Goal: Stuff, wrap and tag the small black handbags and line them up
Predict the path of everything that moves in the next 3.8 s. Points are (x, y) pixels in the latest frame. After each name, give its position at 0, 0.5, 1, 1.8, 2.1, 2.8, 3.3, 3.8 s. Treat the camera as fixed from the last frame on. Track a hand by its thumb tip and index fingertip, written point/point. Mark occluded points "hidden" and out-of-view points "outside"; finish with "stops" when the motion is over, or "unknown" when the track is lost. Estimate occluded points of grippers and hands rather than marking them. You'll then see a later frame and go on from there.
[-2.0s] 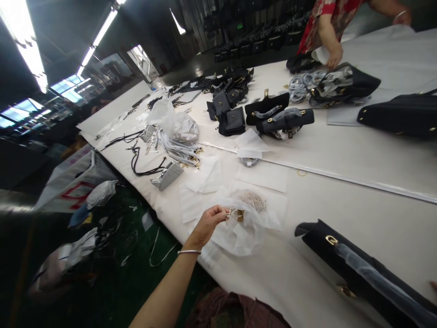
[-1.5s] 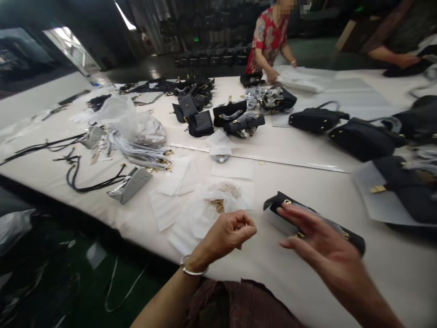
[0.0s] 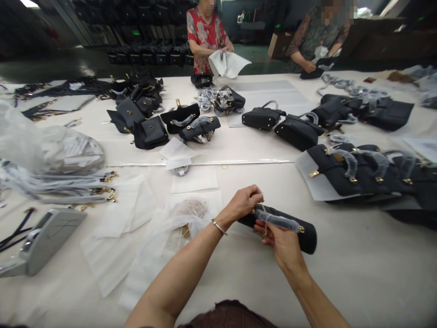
small black handbag with gold clasp: (283, 228) (283, 228) (285, 226) (285, 226) (285, 226) (282, 229) (279, 227) (271, 226)
brown hang tag with string: (266, 228) (268, 234) (257, 218) (257, 218) (257, 218) (268, 239) (275, 238) (256, 232)
left hand: (261, 198)/(263, 202) (259, 198)/(259, 202) (255, 205)/(256, 203) (256, 217)/(258, 215) (255, 220)/(256, 217) (257, 207)/(252, 212) (262, 208)/(256, 207) (248, 223)/(243, 224)
right hand: (263, 216)/(262, 217) (262, 236)/(268, 234) (257, 210)/(259, 208) (261, 215)/(260, 210) (263, 213)/(261, 209) (274, 233)/(291, 227) (269, 235)/(295, 222) (256, 225)/(277, 208)

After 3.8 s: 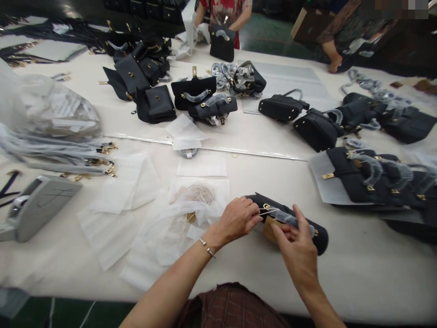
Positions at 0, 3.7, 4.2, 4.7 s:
small black handbag with gold clasp: (288, 225) (321, 202) (279, 275) (278, 266)
left hand: (263, 218)/(257, 218) (282, 233)/(270, 197) (271, 309)/(287, 282) (266, 286)/(269, 271)
right hand: (273, 222)/(295, 208) outside/(408, 119) (343, 256)/(335, 262) unknown

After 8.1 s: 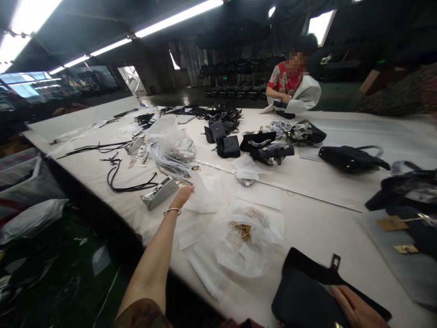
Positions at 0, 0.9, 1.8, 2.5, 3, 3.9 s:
small black handbag with gold clasp: hidden (330, 311) (330, 311) outside (341, 315) (354, 293)
white foam wrapping sheet: (203, 193) outside outside (305, 273) (322, 293) (333, 326)
left hand: (199, 191)/(196, 192) outside/(353, 303) (337, 315)/(328, 299) (308, 255)/(300, 250) (317, 277)/(310, 274) (336, 311)/(332, 288)

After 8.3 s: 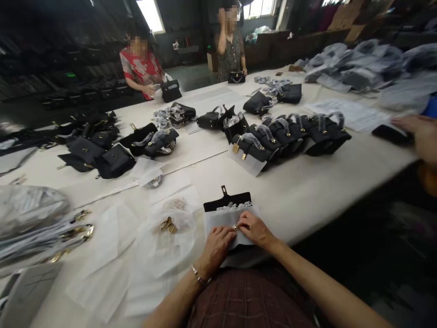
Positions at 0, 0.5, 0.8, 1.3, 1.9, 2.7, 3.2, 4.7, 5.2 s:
small black handbag with gold clasp: (229, 219) (229, 219) (229, 219) (232, 221) (234, 227) (236, 227) (235, 232) (235, 227) (237, 229)
white foam wrapping sheet: (230, 226) (233, 227) (235, 228) (239, 227) (241, 231) (239, 241) (241, 237) (239, 237) (244, 237)
left hand: (233, 237)/(238, 234) (234, 240)/(239, 233) (235, 241)/(240, 232) (244, 244)/(237, 226) (239, 231)/(237, 218) (235, 238)/(234, 233) (235, 240)/(233, 222) (233, 226)/(236, 223) (235, 230)/(237, 226)
right hand: (242, 224)/(238, 227) (238, 228)/(237, 231) (241, 223)/(237, 225) (226, 193)/(226, 187) (227, 207)/(227, 211) (240, 230)/(233, 228) (235, 212)/(236, 211) (246, 232)/(243, 217) (257, 221)/(253, 217)

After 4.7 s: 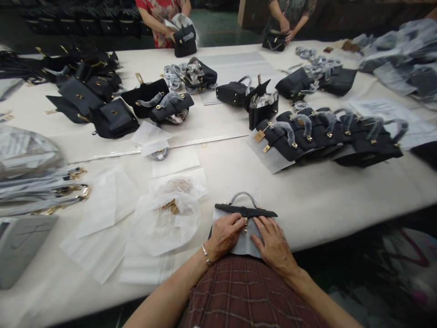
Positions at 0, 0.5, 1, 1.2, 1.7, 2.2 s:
left hand: (242, 225)/(244, 223) (242, 230)/(245, 226) (241, 231)/(244, 229) (242, 235)/(245, 232) (245, 240)/(247, 232) (244, 243)/(244, 236)
right hand: (253, 234)/(253, 218) (268, 226)/(264, 219) (271, 216)/(276, 215) (276, 214)/(280, 213) (250, 233)/(243, 228) (252, 236)/(245, 231)

